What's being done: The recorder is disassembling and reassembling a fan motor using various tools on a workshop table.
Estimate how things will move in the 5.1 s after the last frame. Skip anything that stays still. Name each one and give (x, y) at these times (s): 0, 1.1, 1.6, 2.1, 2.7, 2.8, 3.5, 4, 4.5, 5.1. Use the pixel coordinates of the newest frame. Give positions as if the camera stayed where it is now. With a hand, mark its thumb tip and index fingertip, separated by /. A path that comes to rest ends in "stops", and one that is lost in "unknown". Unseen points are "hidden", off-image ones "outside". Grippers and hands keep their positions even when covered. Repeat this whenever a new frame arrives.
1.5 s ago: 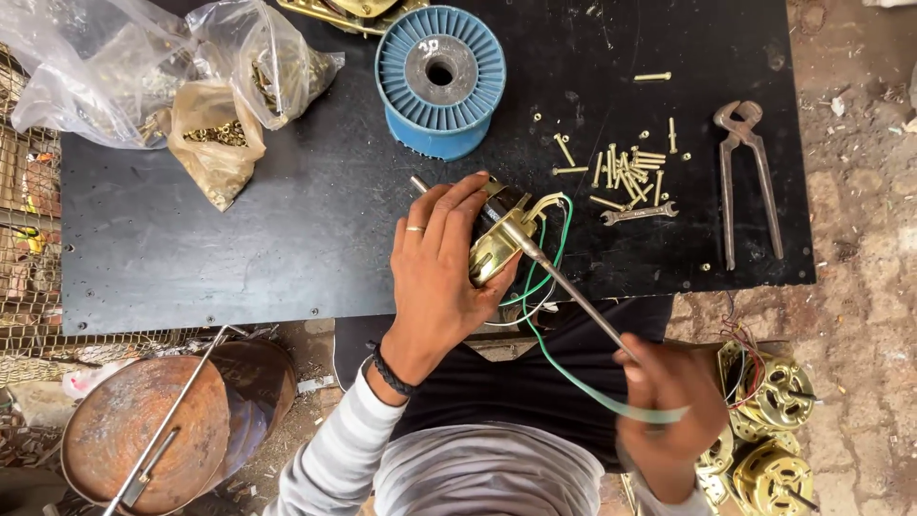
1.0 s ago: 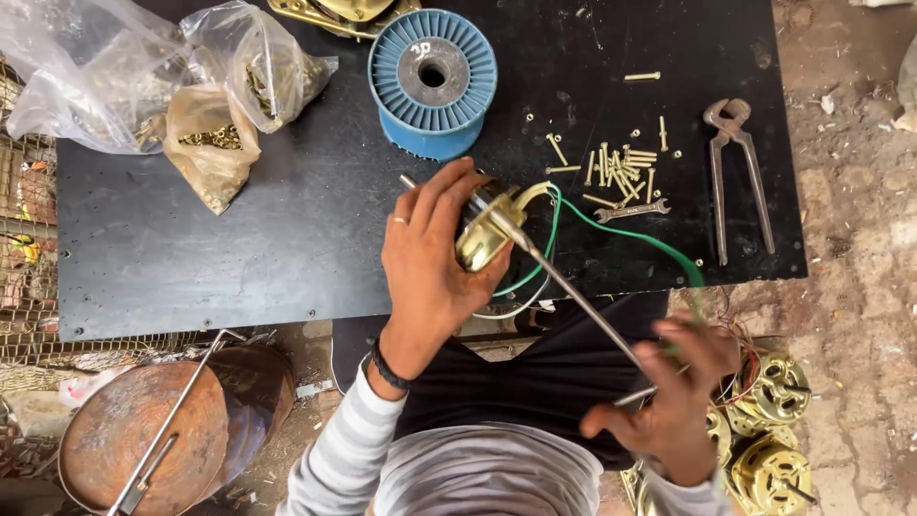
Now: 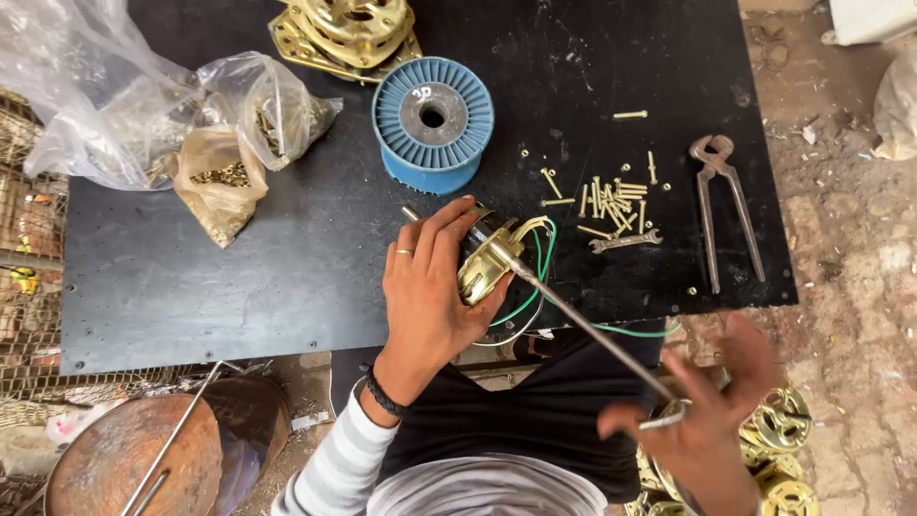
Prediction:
gold fan motor with wires: (476, 258) (478, 253) (486, 243) (491, 248) (479, 226) (478, 217) (487, 253) (473, 203) (475, 218) (479, 228)
T-handle socket wrench: (585, 324) (578, 305) (589, 303) (586, 312) (590, 291) (574, 284) (594, 330) (592, 261) (595, 258) (580, 302)
left hand: (503, 276)/(472, 214) (502, 274)/(479, 205) (509, 264)/(488, 194) (515, 273)/(504, 204) (508, 244)/(483, 176) (504, 239)/(476, 172) (515, 289)/(502, 219) (495, 228)/(468, 158) (494, 236)/(471, 169) (503, 253)/(485, 181)
right hand: (655, 406)/(677, 316) (637, 370)/(634, 347) (654, 346)/(741, 318) (635, 359)/(635, 338) (649, 341)/(726, 333) (630, 345)/(687, 331) (639, 373)/(624, 360) (628, 308)/(688, 355) (637, 288)/(620, 268) (624, 343)/(642, 335)

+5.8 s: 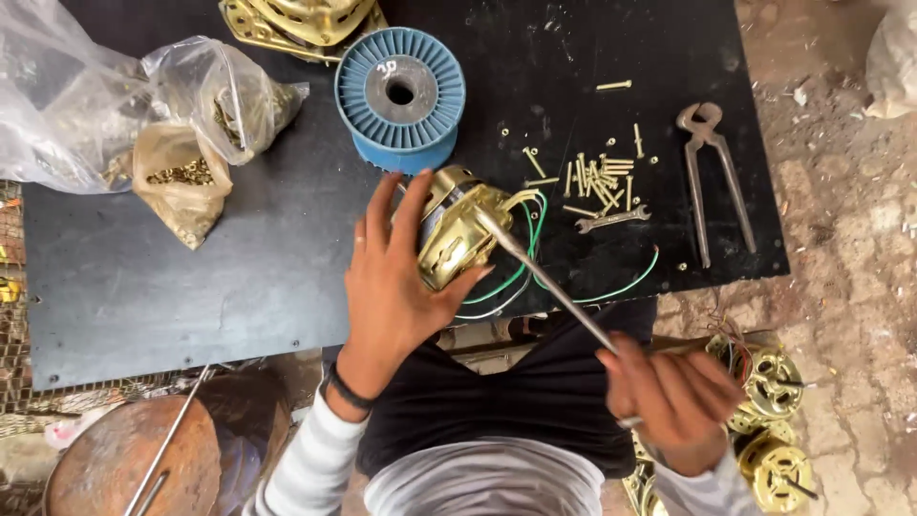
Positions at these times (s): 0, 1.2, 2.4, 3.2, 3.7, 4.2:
gold fan motor with wires: (454, 229) (432, 242) (439, 259) stops
T-handle socket wrench: (570, 307) (600, 323) (564, 306) (579, 309) (581, 311) (586, 298)
left hand: (480, 271)/(423, 171) (456, 269)/(438, 200) (472, 275)/(464, 190) (477, 277)/(467, 198) (476, 279)/(474, 218) (471, 279)/(469, 214)
right hand: (612, 349)/(624, 327) (647, 380)/(649, 358) (608, 363)/(611, 333) (668, 402)/(644, 377) (670, 380)/(658, 361) (695, 381)/(696, 353)

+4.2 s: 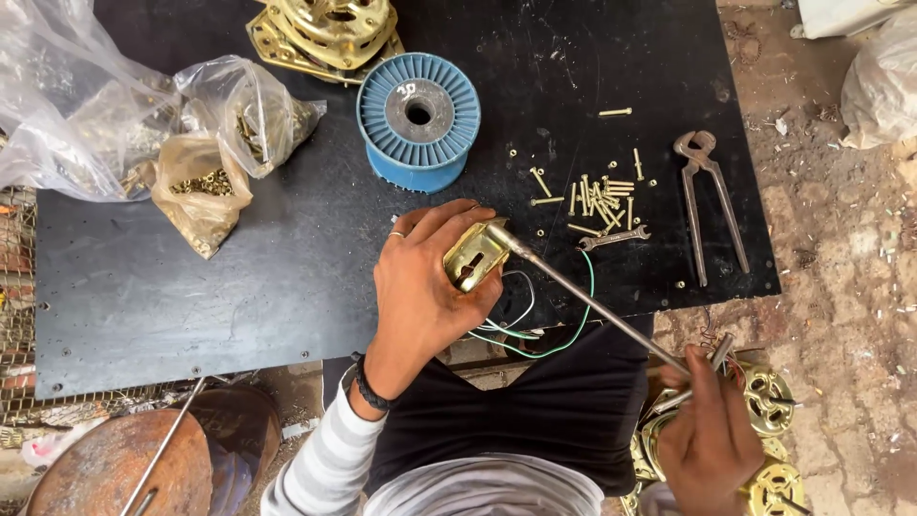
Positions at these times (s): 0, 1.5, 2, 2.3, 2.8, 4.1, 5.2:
gold fan motor with wires: (458, 255) (474, 271) (468, 233) (457, 227) (465, 248) (462, 230) (470, 245)
T-handle socket wrench: (592, 302) (598, 319) (605, 284) (596, 272) (589, 300) (602, 254) (586, 301)
left hand: (490, 276)/(491, 214) (504, 301)/(514, 238) (503, 253)/(502, 196) (493, 234)/(490, 192) (494, 272)/(497, 210) (498, 217)/(479, 192) (501, 273)/(499, 208)
right hand: (697, 382)/(697, 354) (652, 355)/(636, 363) (682, 327)/(726, 301) (641, 310)/(632, 288) (632, 334)/(647, 314) (732, 265)/(621, 301) (634, 341)/(641, 329)

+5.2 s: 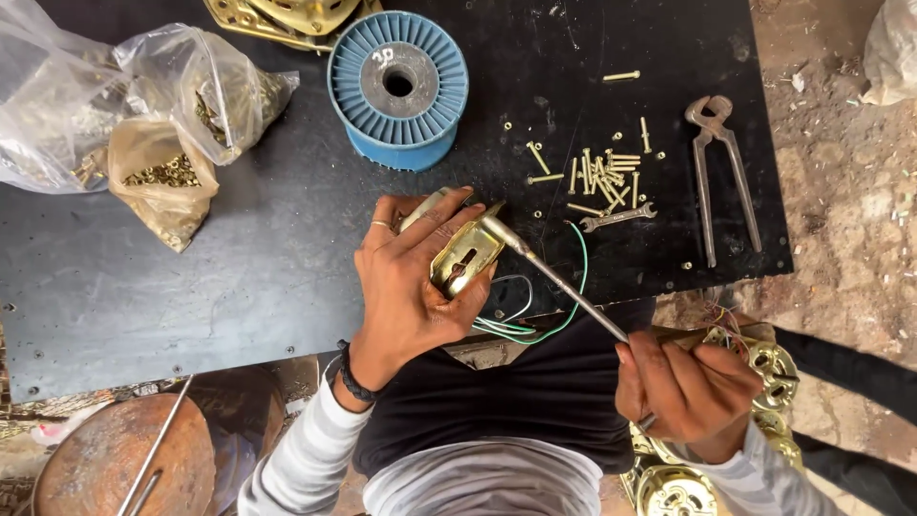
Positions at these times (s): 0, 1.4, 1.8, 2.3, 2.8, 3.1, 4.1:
T-handle socket wrench: (580, 301) (562, 356) (557, 357) (558, 364) (570, 343) (568, 339) (566, 337)
left hand: (485, 279)/(480, 209) (488, 285)/(414, 272) (484, 283)/(413, 272) (480, 281)/(412, 271) (482, 285)/(414, 276) (467, 302)/(410, 275) (471, 321)/(411, 271)
right hand: (632, 344)/(639, 331) (608, 390)/(613, 367) (626, 392)/(596, 379) (653, 411)/(583, 377) (618, 373)/(626, 372) (611, 367)/(615, 355) (697, 373)/(660, 393)

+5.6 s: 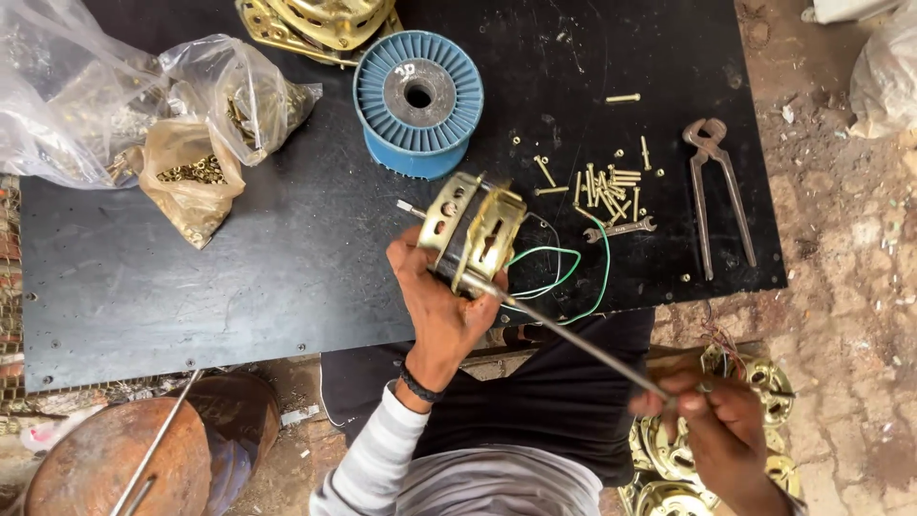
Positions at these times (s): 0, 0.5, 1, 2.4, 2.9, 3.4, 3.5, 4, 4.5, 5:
gold fan motor with wires: (470, 234) (469, 210) (489, 242) (480, 227) (486, 223) (490, 224) (489, 229) (480, 208) (361, 234) (486, 239)
T-handle socket wrench: (573, 338) (578, 300) (585, 346) (571, 326) (567, 329) (571, 333) (594, 347) (634, 348) (670, 315) (630, 309)
left hand: (503, 274)/(435, 243) (497, 245)/(433, 219) (519, 279)/(460, 252) (500, 261)/(444, 234) (507, 263)/(452, 234) (515, 272)/(439, 226) (513, 294)/(416, 216) (507, 259)/(432, 212) (363, 315)/(376, 312) (463, 275)/(480, 246)
right hand: (691, 392)/(665, 390) (646, 346)/(659, 310) (634, 380)/(624, 363) (614, 369)/(635, 338) (613, 360)/(619, 349) (612, 366)/(619, 352) (641, 388)/(643, 376) (651, 394)/(656, 379) (667, 365)/(665, 349) (633, 362)/(625, 342)

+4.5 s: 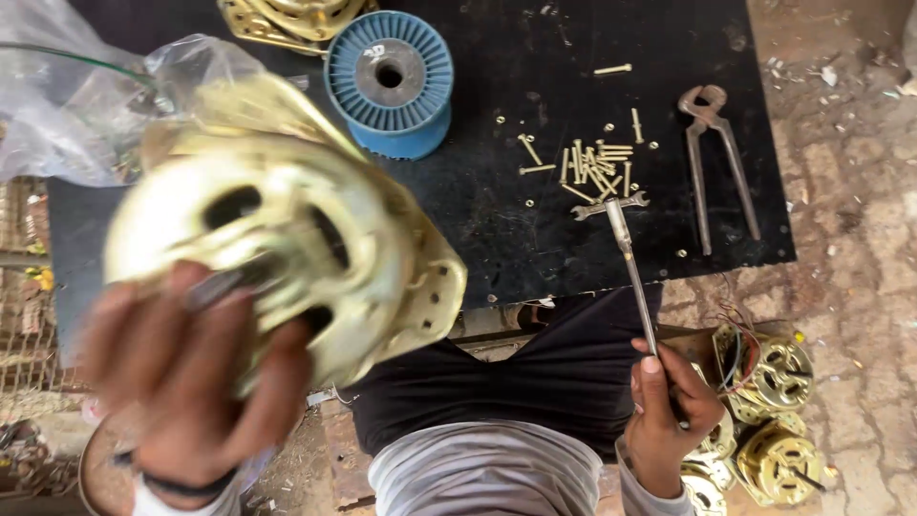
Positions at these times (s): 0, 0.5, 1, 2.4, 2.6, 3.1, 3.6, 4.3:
gold fan motor with wires: (279, 244) (452, 234) (458, 240) (472, 234) (479, 227) (475, 225) (472, 224) (453, 229)
T-handle socket wrench: (642, 305) (602, 299) (550, 294) (582, 290) (590, 297) (596, 262) (621, 146) (627, 152)
left hand: (296, 320)/(286, 321) (431, 271)/(444, 242) (487, 264)/(497, 211) (492, 266)/(470, 173) (497, 237)/(532, 216) (498, 236)/(526, 200) (481, 235)/(507, 230) (489, 296)/(414, 161)
right hand: (647, 355)/(646, 339) (613, 352)/(607, 332) (617, 344)/(548, 322) (582, 346)/(574, 307) (582, 345)/(576, 309) (593, 313)/(592, 283) (611, 200)/(627, 169) (455, 228)/(443, 239)

